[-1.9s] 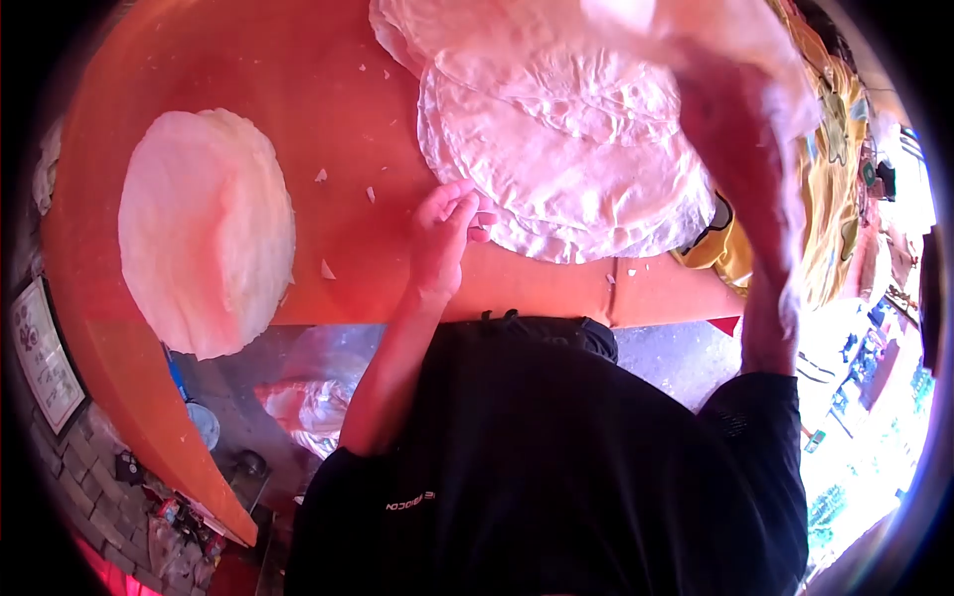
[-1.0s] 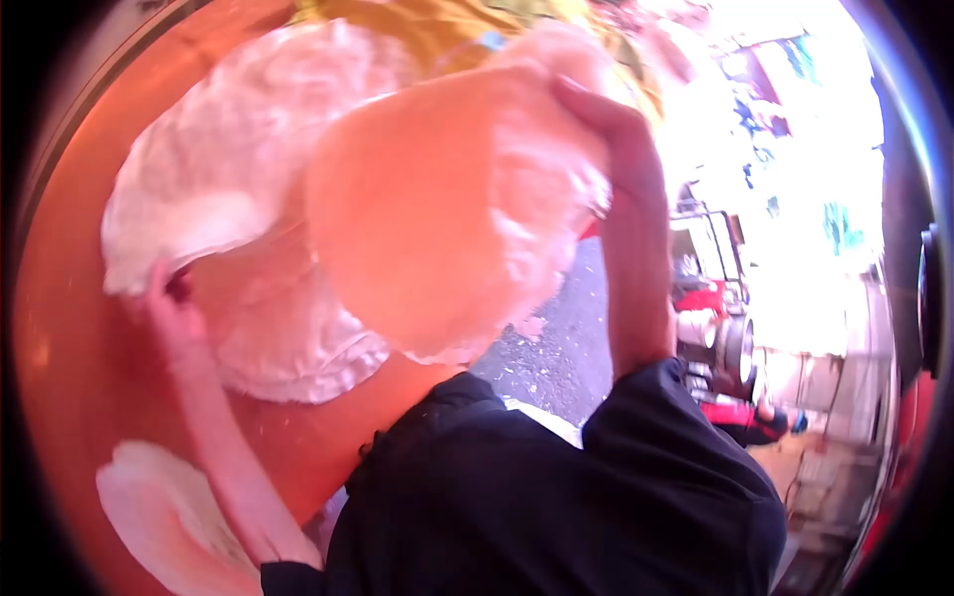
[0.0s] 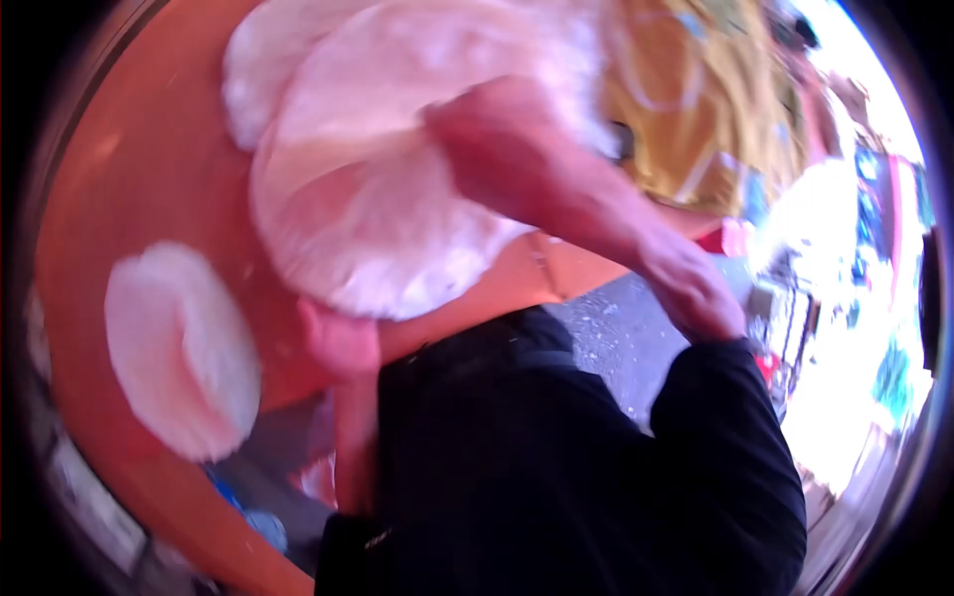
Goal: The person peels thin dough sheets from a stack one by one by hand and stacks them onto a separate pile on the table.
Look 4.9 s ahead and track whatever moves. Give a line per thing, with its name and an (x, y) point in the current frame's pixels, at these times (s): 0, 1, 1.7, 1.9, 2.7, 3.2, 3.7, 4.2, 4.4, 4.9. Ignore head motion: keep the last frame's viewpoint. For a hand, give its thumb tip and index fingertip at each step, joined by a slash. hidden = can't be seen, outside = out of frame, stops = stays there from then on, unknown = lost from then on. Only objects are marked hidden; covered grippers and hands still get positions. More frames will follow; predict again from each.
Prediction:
bunch of thin round dough sheets: (410, 142) (362, 193) (361, 195) (361, 196) (363, 193) (366, 208) (480, 123) outside (470, 14) (593, 42)
torn thin dough sheet: hidden hidden hidden hidden hidden hidden (336, 240) (312, 264) (281, 320) (221, 400)
left hand: (302, 306)/(324, 268) (350, 284)/(330, 253) (376, 296)/(336, 254) (375, 292)/(334, 250) (372, 279)/(341, 250) (361, 310)/(350, 293) (336, 309)/(335, 299) (302, 343)/(298, 331) (255, 380)/(250, 365) (47, 392)/(32, 290)
right hand: (459, 163)/(459, 155) (391, 300)/(363, 264) (388, 296)/(368, 261) (394, 295)/(369, 256) (377, 289)/(353, 268) (422, 206)/(413, 189) (526, 36)/(515, 10) (511, 7)/outside (433, 8)/(432, 13) outside

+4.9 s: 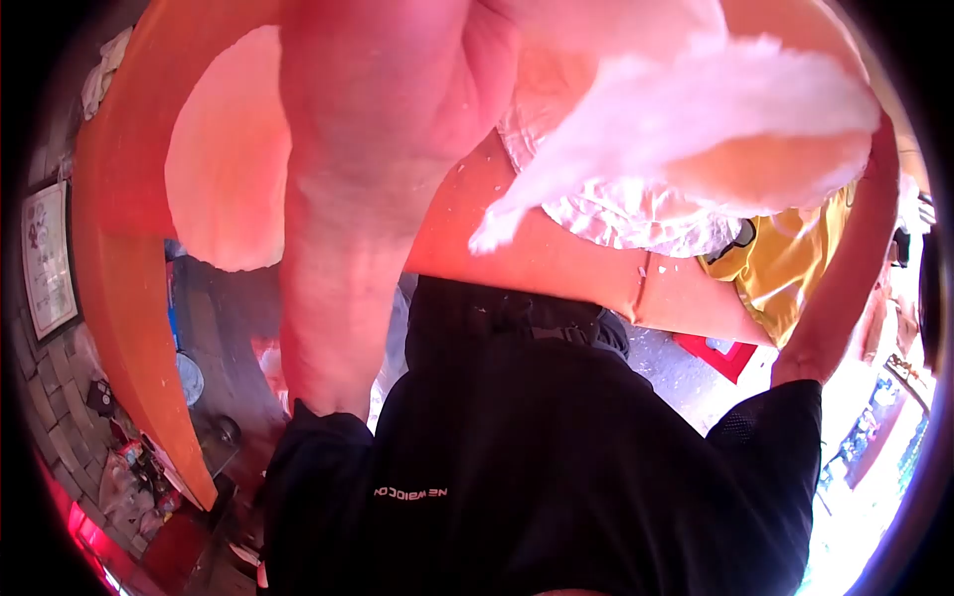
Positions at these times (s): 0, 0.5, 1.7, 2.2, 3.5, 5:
bunch of thin round dough sheets: (783, 149) (793, 76) (482, 171) (473, 172) (409, 96) (259, 150)
torn thin dough sheet: (656, 112) (510, 169) hidden hidden hidden hidden
right hand: (845, 78)/(820, 68) (808, 31)/(796, 23) (463, 241)/(461, 228) (592, 115)/(580, 103) outside (533, 79)/(553, 46)

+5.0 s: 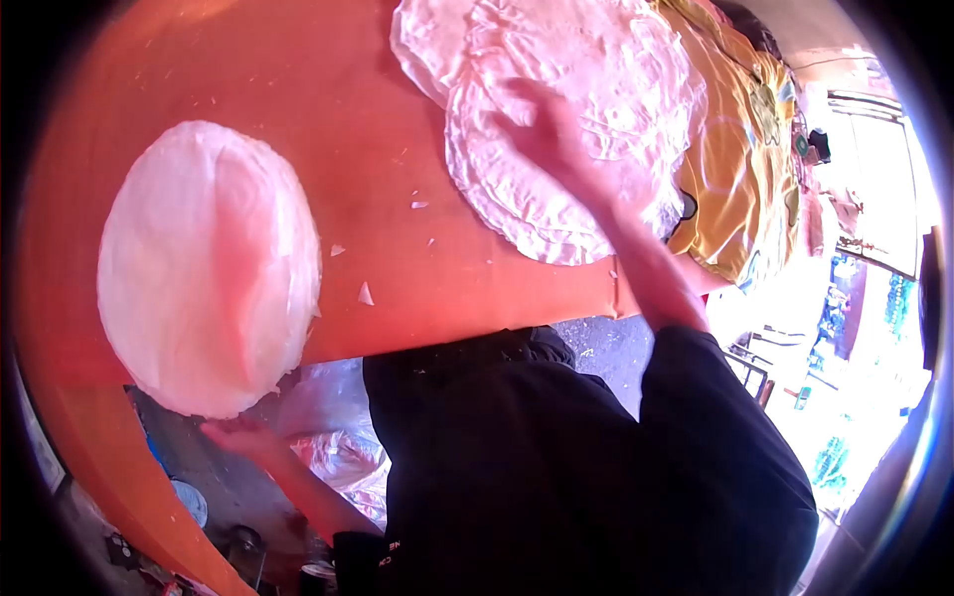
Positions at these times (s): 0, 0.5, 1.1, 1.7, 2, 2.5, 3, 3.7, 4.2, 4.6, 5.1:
bunch of thin round dough sheets: (574, 82) (574, 82) (581, 72) (593, 29) (526, 114) (524, 149) (518, 157) (509, 164) stops
left hand: (206, 420)/(209, 394) (406, 344)/(409, 333) (468, 295)/(467, 285) (519, 243)/(517, 233) (521, 216)/(527, 189) (522, 216)/(502, 197) (532, 233)/(506, 207) (511, 241)/(495, 222) (501, 254)/(484, 230) (457, 258)/(469, 238) (472, 251)/(481, 247)
right hand: (490, 129)/(501, 90) (616, 145)/(617, 114) (587, 150)/(591, 122) (678, 52)/(672, 46) (579, 217)/(583, 208) (571, 232)/(567, 193) (593, 150)/(591, 151) (558, 244)/(552, 210) (605, 175)/(606, 177) (517, 240)/(516, 231) (502, 238)/(506, 228)

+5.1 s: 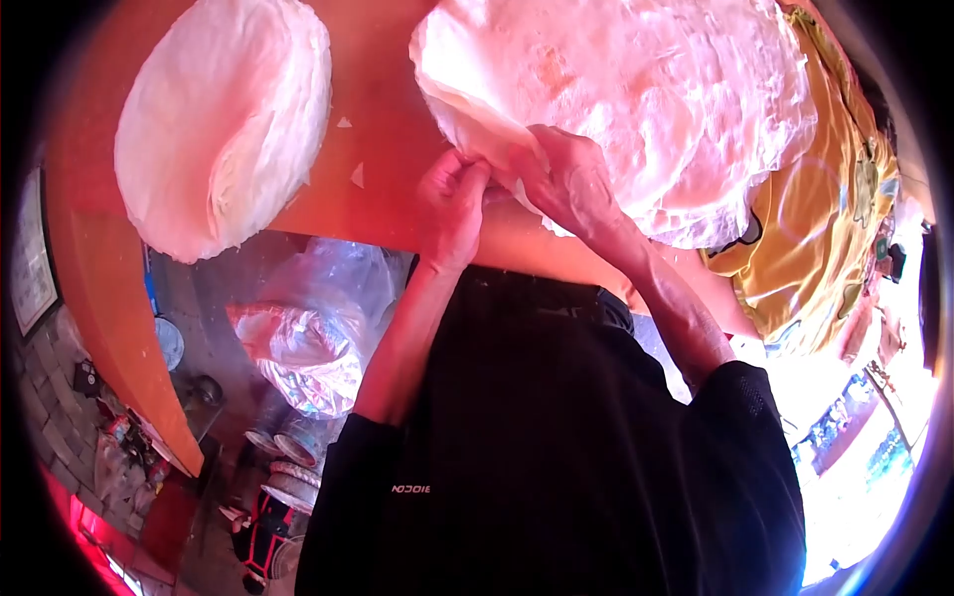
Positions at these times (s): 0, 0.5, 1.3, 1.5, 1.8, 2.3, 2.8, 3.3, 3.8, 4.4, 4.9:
bunch of thin round dough sheets: (559, 92) (583, 80) (569, 120) (564, 120) (550, 113) (552, 99) (658, 69) (652, 108) (646, 109) (737, 91) (691, 94)
left hand: (478, 163)/(489, 161) (473, 161)/(485, 154) (440, 172)/(453, 167) (433, 175)/(448, 169) (442, 192)/(457, 189) (455, 164)/(480, 158) (555, 183)/(558, 176) (603, 188)/(604, 189) (615, 170)/(611, 174) (604, 176)/(601, 160) (563, 159)/(550, 148)
right hand: (515, 158)/(527, 151) (585, 128)/(589, 133) unknown

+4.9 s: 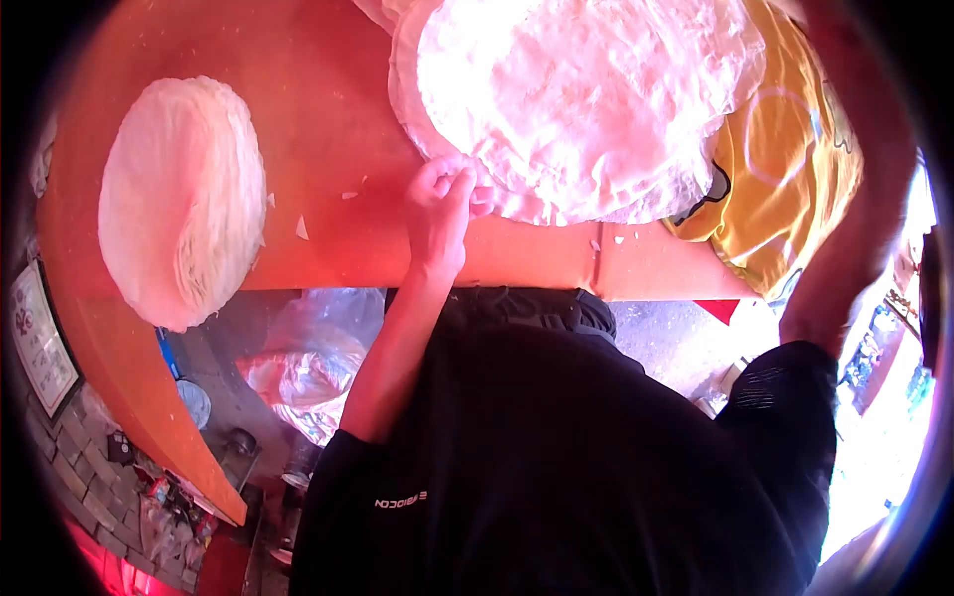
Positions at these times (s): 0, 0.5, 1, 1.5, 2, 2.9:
bunch of thin round dough sheets: (578, 56) (559, 72) (549, 85) (643, 45) (765, 18) (636, 21)
thin round dough sheet: hidden hidden hidden (529, 129) (529, 129) (485, 134)
left hand: (473, 167)/(465, 157) (503, 191)/(502, 187) (516, 188)/(519, 174) (472, 211)/(475, 202) (484, 186)/(486, 170) (389, 219)/(374, 181)

